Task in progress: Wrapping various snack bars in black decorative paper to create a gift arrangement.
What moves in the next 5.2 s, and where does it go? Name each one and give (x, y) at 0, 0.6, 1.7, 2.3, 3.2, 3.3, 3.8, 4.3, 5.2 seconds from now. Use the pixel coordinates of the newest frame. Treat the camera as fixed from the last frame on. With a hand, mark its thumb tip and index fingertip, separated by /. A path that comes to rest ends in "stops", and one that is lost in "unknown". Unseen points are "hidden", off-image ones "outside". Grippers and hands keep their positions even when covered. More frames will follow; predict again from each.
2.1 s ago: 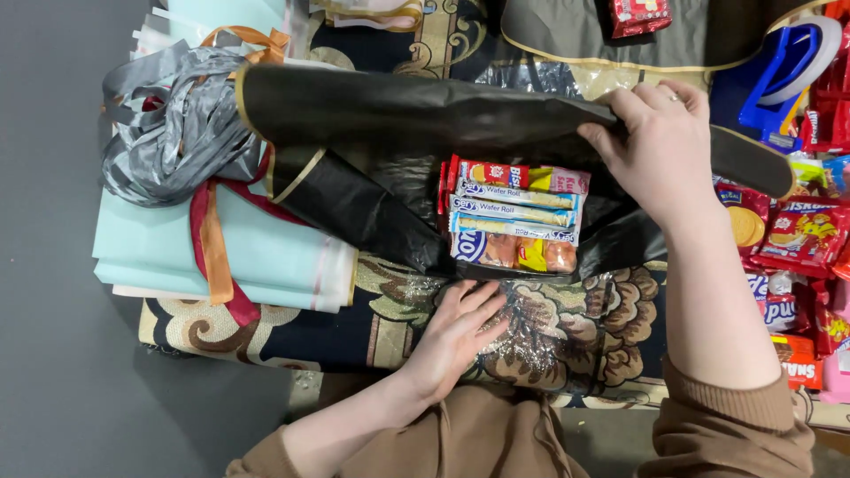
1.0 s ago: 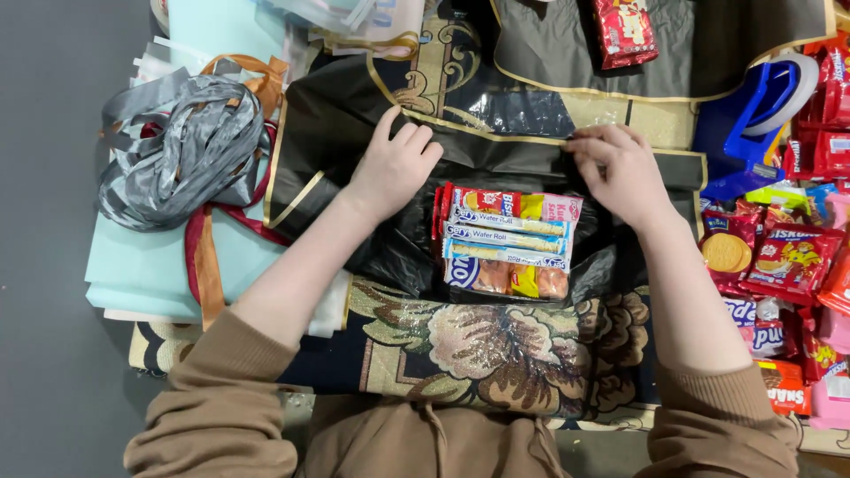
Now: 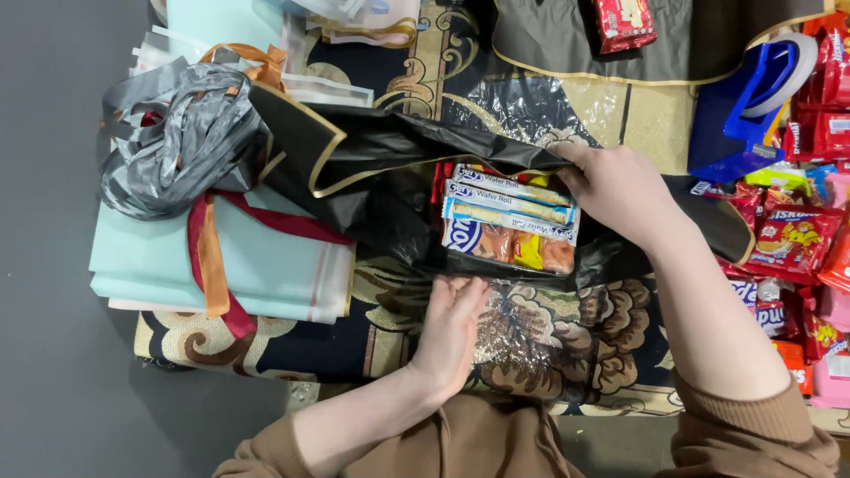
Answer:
black gold-edged wrapping paper: (491, 193) (524, 259) (503, 292) (491, 285) stops
bundle of snack bars: (509, 220) (519, 155) (500, 218) stops
left hand: (477, 283)/(471, 286) (494, 56)/(517, 89) (445, 147)/(471, 142) (423, 186)/(451, 140) (425, 170)/(431, 166) (427, 173)/(431, 172) (428, 173)/(433, 158) (416, 187)/(423, 165) (412, 185)/(422, 168)
right hand: (568, 174)/(552, 151) (577, 265)/(594, 237) (617, 222)/(608, 212) (573, 200)/(566, 193) (583, 197)/(583, 188) (574, 197)/(575, 188) (573, 202)/(578, 186) (575, 208)/(576, 189) (578, 206)/(564, 190)

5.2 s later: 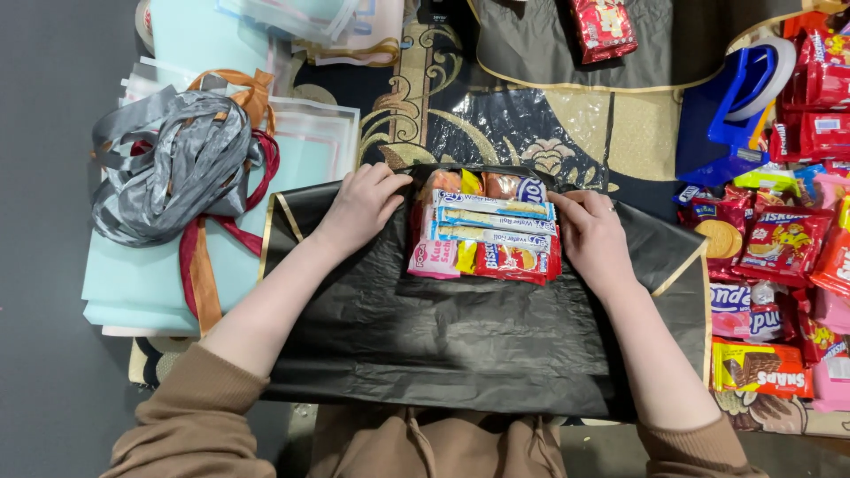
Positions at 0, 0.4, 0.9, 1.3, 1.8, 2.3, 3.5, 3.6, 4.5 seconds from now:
black gold-edged wrapping paper: (483, 292) (482, 292) (484, 295) (484, 292) (481, 288) (479, 284) (483, 283) (483, 286) (471, 272)
left hand: (400, 199)/(408, 182) (403, 213)/(406, 184) (417, 192)/(421, 165) (380, 179)/(397, 167) (366, 161)/(372, 158) (351, 165)/(359, 154) (425, 421)/(453, 362) (407, 388)/(440, 364) (258, 349)/(260, 351)
right hand: (565, 214)/(550, 198) (561, 229)/(554, 191) (559, 213)/(559, 184) (594, 204)/(582, 183) (615, 180)/(618, 173) (631, 188)/(635, 165) (510, 395)/(501, 380) (524, 383)/(524, 380) (576, 365)/(580, 356)

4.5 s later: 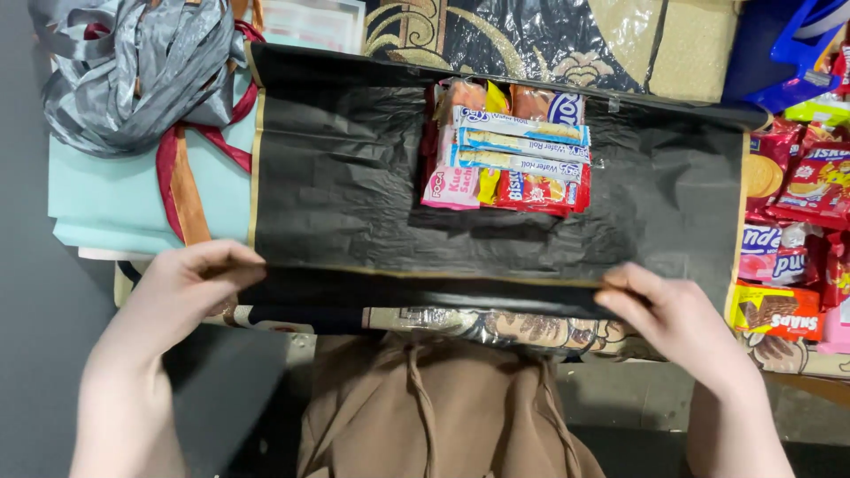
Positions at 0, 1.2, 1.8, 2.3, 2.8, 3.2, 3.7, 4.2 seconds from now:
black gold-edged wrapping paper: (498, 199) (507, 191) (501, 189) (502, 187) (502, 175) (499, 168) (500, 163) (507, 162)
left hand: (259, 275)/(262, 278) (458, 318)/(472, 247) (423, 281)/(418, 216) (373, 302)/(378, 238) (325, 255)/(326, 260) (313, 222)/(300, 219) (414, 251)/(437, 232) (445, 243)/(443, 217)
right hand: (601, 303)/(605, 294) (467, 325)/(464, 259) (608, 260)/(615, 205) (588, 317)/(609, 261) (637, 281)/(636, 275) (662, 234)/(687, 240) (642, 217)/(679, 223) (543, 246)/(542, 230)

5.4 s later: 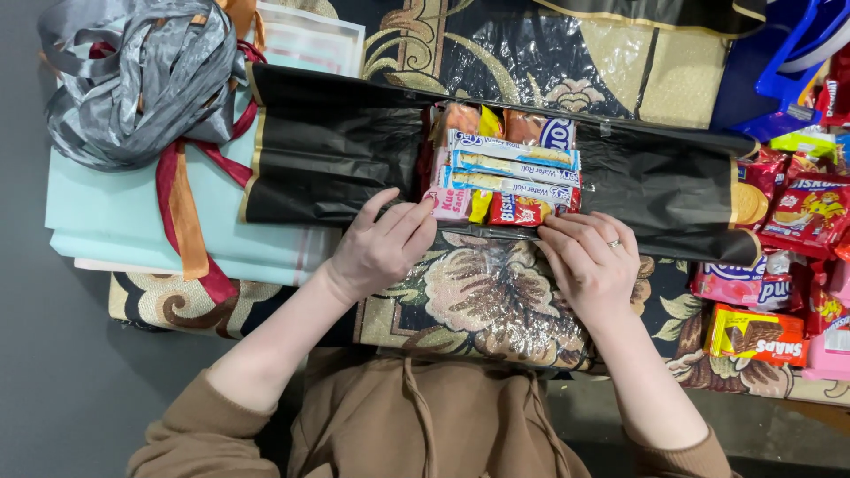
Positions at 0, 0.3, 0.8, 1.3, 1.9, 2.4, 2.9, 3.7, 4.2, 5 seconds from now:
left hand: (430, 223)/(436, 219) (469, 225)/(488, 219) (478, 220)/(478, 219) (480, 218)/(481, 217) (454, 211)/(451, 215) (469, 216)/(471, 207) (467, 206)/(470, 207) (443, 230)/(433, 215) (343, 201)/(333, 198) (514, 210)/(507, 215)
right hand: (540, 231)/(538, 231) (537, 229)/(541, 228) (578, 236)/(581, 226) (505, 230)/(503, 220) (500, 216)/(478, 214) (506, 217)/(492, 217) (560, 230)/(570, 229) (558, 220)/(558, 220) (557, 217)/(557, 219) (578, 232)/(585, 222)

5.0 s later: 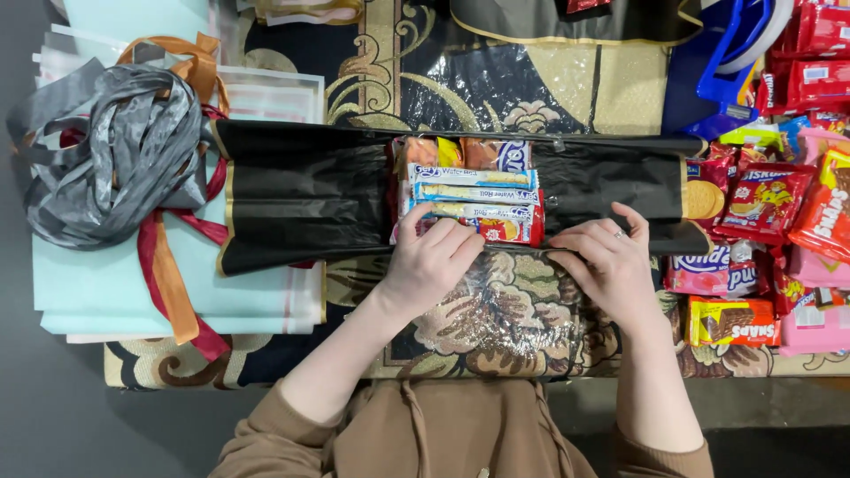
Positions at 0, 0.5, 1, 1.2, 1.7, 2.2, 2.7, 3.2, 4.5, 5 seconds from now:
piece of clear tape: hidden hidden hidden hidden (750, 105) (718, 125) (705, 134) (615, 196) (546, 244) (528, 262)
left hand: (484, 237)/(478, 242) (485, 238)/(476, 241) (476, 230)/(477, 244) (475, 233)/(480, 244) (473, 232)/(478, 246) (475, 233)/(476, 245) (474, 231)/(477, 244) (481, 238)/(476, 241) (515, 247)/(504, 243) (516, 237)/(503, 241)
right hand: (547, 250)/(552, 240) (552, 245)/(555, 234) (768, 127)/(760, 113) (749, 95)/(740, 98) (757, 110)/(761, 119) (721, 128)/(717, 132) (711, 131)/(719, 133) (614, 215)/(675, 169) (544, 242)/(567, 196) (539, 264)/(544, 256)

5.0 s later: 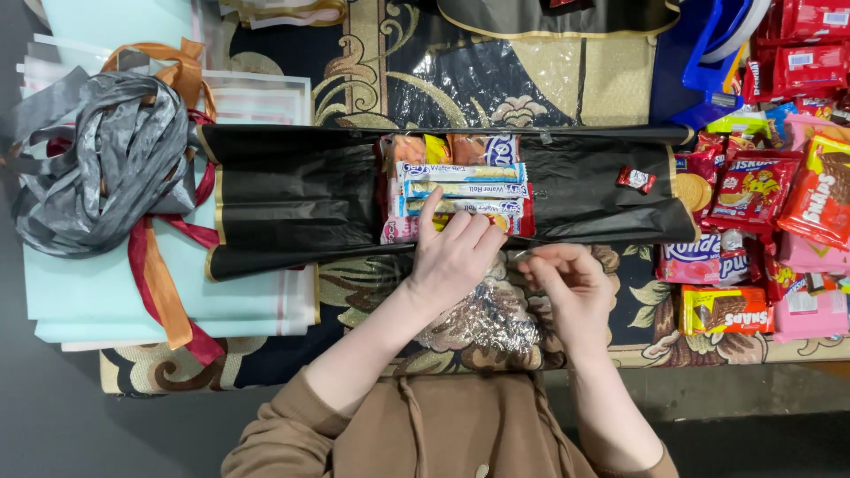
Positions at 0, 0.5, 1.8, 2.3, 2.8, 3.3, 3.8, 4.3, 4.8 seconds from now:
piece of clear tape: hidden hidden hidden hidden (742, 82) (711, 116) (719, 115) (714, 125) (497, 230)
left hand: (505, 233)/(493, 237) (503, 227)/(505, 224) (493, 226)/(513, 226) (379, 251)/(383, 242) (378, 251)/(383, 242) (384, 254)/(389, 240) (391, 250)/(385, 239) (387, 250)/(386, 245) (392, 252)/(376, 254)
right hand: (530, 259)/(535, 251) (519, 243)/(532, 224) (583, 224)/(587, 212) (747, 89)/(739, 92) (740, 85)/(747, 98) (715, 120)/(713, 123) (722, 117)/(721, 124) (725, 127)/(725, 127) (501, 236)/(508, 224)

